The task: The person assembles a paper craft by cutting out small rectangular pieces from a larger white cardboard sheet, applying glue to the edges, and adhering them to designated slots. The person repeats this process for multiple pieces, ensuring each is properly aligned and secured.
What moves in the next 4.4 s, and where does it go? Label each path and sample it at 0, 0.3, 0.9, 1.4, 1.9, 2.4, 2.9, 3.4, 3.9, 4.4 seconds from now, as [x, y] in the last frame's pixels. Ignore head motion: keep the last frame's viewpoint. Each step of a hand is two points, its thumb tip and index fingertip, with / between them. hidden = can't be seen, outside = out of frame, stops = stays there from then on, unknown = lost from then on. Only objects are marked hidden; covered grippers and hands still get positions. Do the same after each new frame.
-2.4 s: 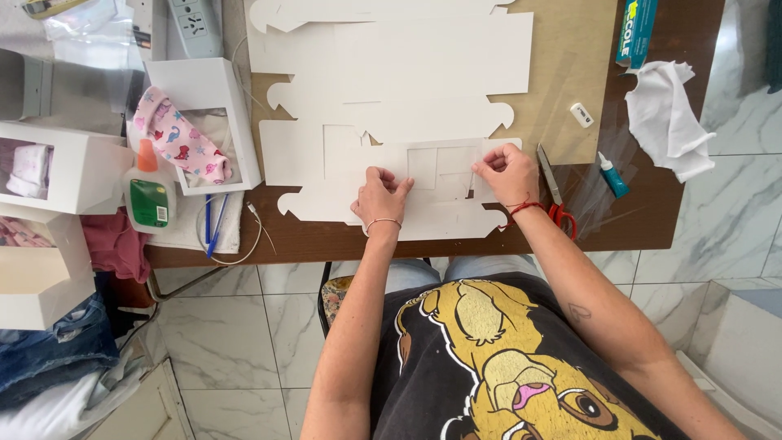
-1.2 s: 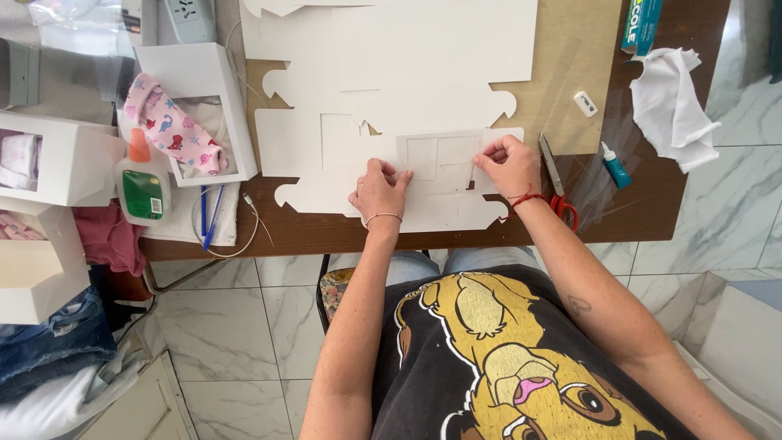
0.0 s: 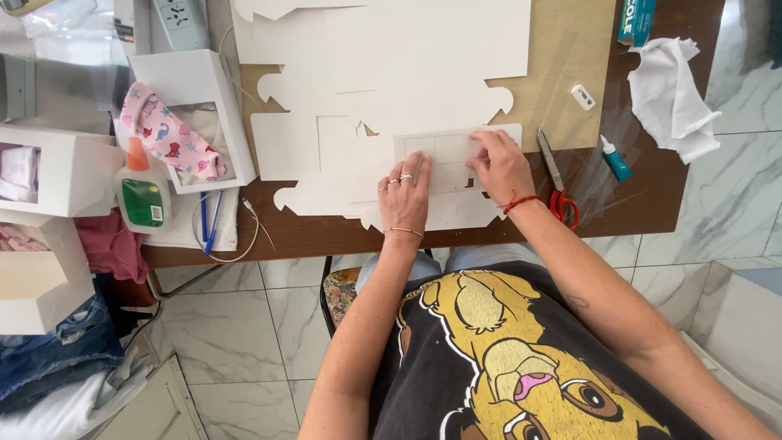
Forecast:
left hand: [423, 174]/[426, 160] [423, 176]/[428, 155] [419, 180]/[426, 156] [416, 178]/[426, 159] [448, 223]/[437, 183] [451, 232]/[445, 195] [452, 232]/[443, 197] [447, 228]/[444, 185] [393, 191]/[399, 184] [394, 192]/[402, 186]
right hand: [465, 163]/[470, 141] [466, 163]/[463, 137] [451, 156]/[428, 138] [486, 183]/[472, 165] [460, 171]/[449, 164] [411, 172]/[398, 168] [415, 169]/[399, 164] [452, 143]/[442, 139] [415, 194]/[404, 193] [477, 197]/[466, 199]

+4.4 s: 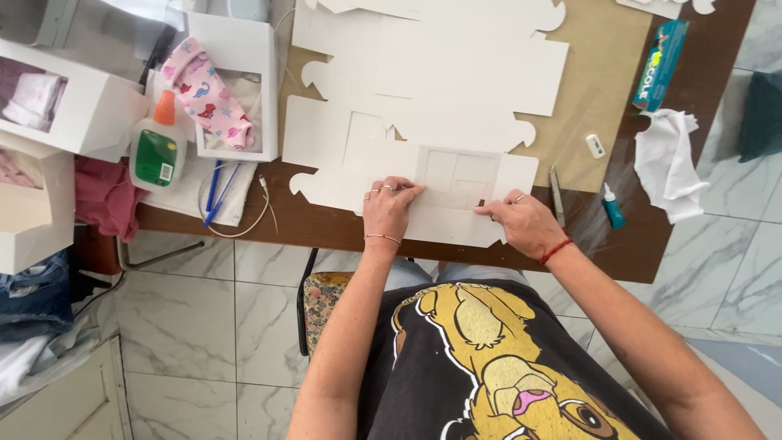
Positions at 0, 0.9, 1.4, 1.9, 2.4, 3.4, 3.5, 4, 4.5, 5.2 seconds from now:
small clear plastic rectangle: [457, 180] [452, 181] [469, 184] [471, 181] [473, 182] outside stops
white die-cut cardboard box blank: [470, 120] [469, 119] [482, 119] [485, 120] [516, 78] outside stops
white die-cut cardboard box blank: [365, 109] [365, 109] [365, 109] [365, 109] [365, 109] [365, 109] [365, 109] [414, 127] [476, 159] [444, 100]
left hand: [411, 195]/[420, 191] [376, 207]/[360, 187] [383, 198]/[379, 193] [386, 199]/[383, 187] [386, 211]/[384, 200] [339, 204]/[338, 197] [335, 224]/[334, 217] [346, 257]/[352, 248] [363, 223]/[361, 194] [357, 229]/[344, 214]
right hand: [494, 213]/[483, 213] [523, 190]/[532, 185] [552, 187]/[550, 180] [554, 189]/[553, 180] [557, 200]/[558, 178] [476, 182]/[473, 172] [463, 176]/[466, 167] [481, 191]/[479, 188] [542, 245]/[530, 233] [543, 244]/[542, 240]

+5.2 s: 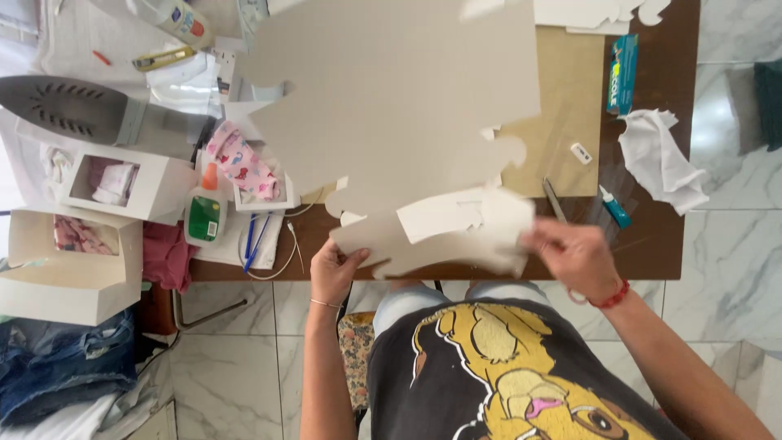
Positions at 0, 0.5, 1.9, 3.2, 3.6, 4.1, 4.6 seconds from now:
white die-cut cardboard box blank: [409, 128] [448, 150] [447, 139] [455, 148] stops
bunch of clear plastic sheets: [174, 120] [174, 120] [174, 120] [174, 120] [174, 120] [173, 98] [245, 159]
left hand: [366, 250]/[353, 239] [382, 212]/[365, 197] [440, 216]/[413, 184] [276, 166]/[229, 131] [210, 125]/[205, 112] [192, 115]/[196, 103] [237, 198]/[246, 174]
right hand: [528, 241]/[525, 236] [529, 213]/[536, 196] [460, 215]/[477, 173] [471, 243]/[466, 230] [469, 249]/[465, 237] [457, 249]/[454, 240] [431, 243]/[428, 233]

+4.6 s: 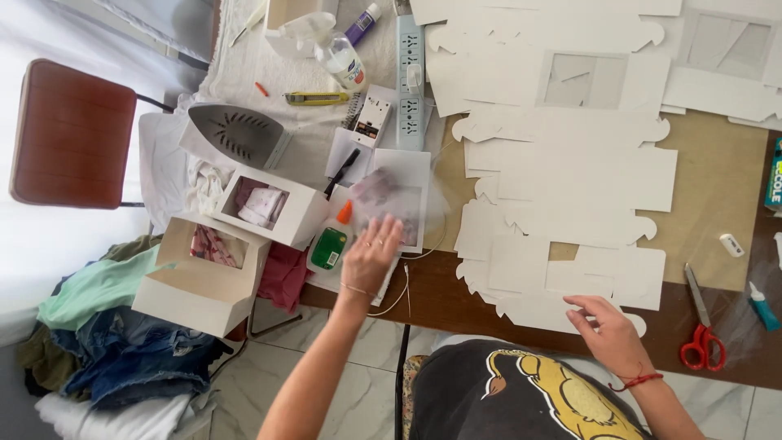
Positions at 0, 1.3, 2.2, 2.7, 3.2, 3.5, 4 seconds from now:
clear plastic sheet piece: [397, 210] [605, 289] [583, 269] [609, 236] [614, 245] [611, 243] [589, 259]
bunch of clear plastic sheets: [393, 205] [410, 201] stops
left hand: [380, 241]/[399, 222] [572, 301]/[585, 292] [545, 261]/[543, 233] [553, 256]/[552, 232] [573, 327]/[567, 281] [600, 345]/[602, 337] [550, 275]/[547, 270]
right hand: [571, 315]/[563, 303] [633, 330]/[623, 292] [613, 281]/[623, 271] [651, 264]/[654, 259] [644, 272]/[647, 271] [642, 271]/[647, 268] [618, 278]/[623, 272]

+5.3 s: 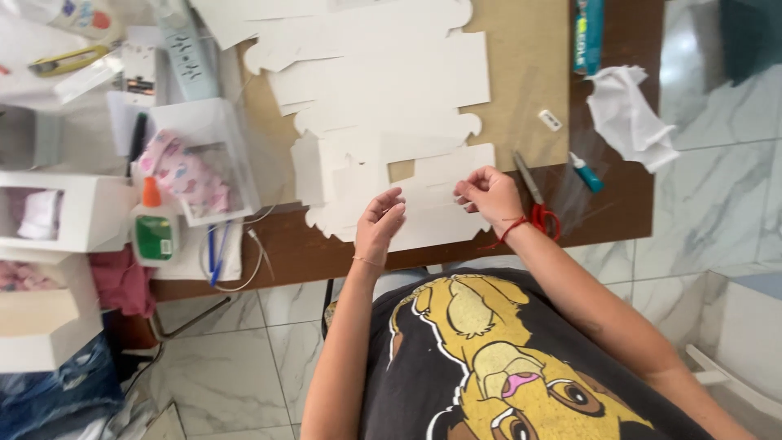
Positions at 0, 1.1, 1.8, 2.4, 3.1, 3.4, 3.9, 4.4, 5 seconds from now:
clear plastic sheet piece: [422, 165] [456, 111] [470, 120] [476, 127] [548, 201] [552, 206] [537, 202] [521, 186] [425, 179]
red-handled scissors: [538, 200] [580, 248] [550, 252] [548, 250] [572, 243] [585, 232] [569, 228] [576, 209] [481, 171]
left hand: [403, 206]/[398, 190] [458, 155]/[453, 152] [467, 170]/[462, 168] [471, 171]/[467, 169] [521, 185]/[516, 184] [530, 200]/[527, 197] [520, 196]/[517, 194] [496, 186]/[486, 185] [395, 211]/[384, 206]
right hand: [458, 185]/[467, 183] [550, 278]/[554, 264] [530, 293]/[523, 253] [521, 278]/[529, 256] [538, 260]/[542, 257] [554, 250]/[553, 245] [539, 237]/[545, 239] [561, 215]/[551, 219] [452, 200]/[473, 187]

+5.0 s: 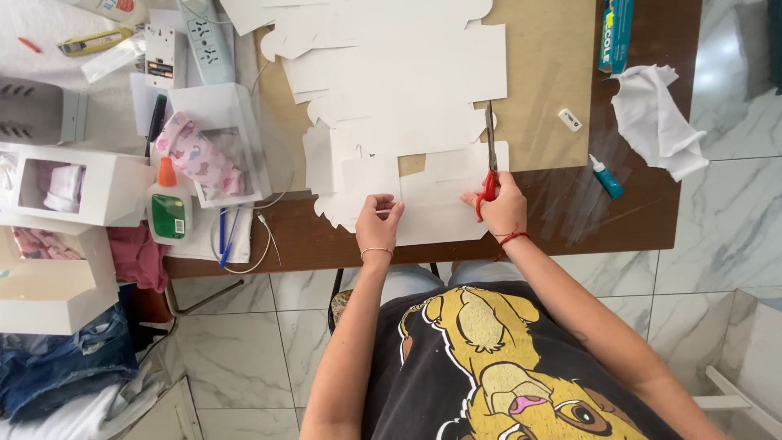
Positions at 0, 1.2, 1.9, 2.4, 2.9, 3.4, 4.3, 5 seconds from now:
clear plastic sheet piece: [435, 175] [432, 179] [430, 180] [432, 181] [424, 189] [404, 204] [391, 221] [389, 229]
red-handled scissors: [492, 170] [495, 169] [549, 192] [542, 193] stops
small teal glue tube: [606, 178] [606, 178] [606, 178] [607, 181] [611, 172] [505, 169] [484, 163] [479, 211]
left hand: [402, 205]/[392, 199] [401, 203]/[389, 205] [386, 195]/[380, 198] [420, 200]/[385, 173] [408, 205]/[380, 182] [379, 227]/[366, 199] [363, 245]/[368, 229] [362, 247]/[353, 222]
right hand: [462, 198]/[484, 186] [464, 195]/[487, 187] [544, 219]/[556, 198] [595, 195]/[609, 183] [607, 187]/[620, 175] [499, 175]/[500, 169] [480, 165]/[485, 167] [475, 211]/[480, 214]

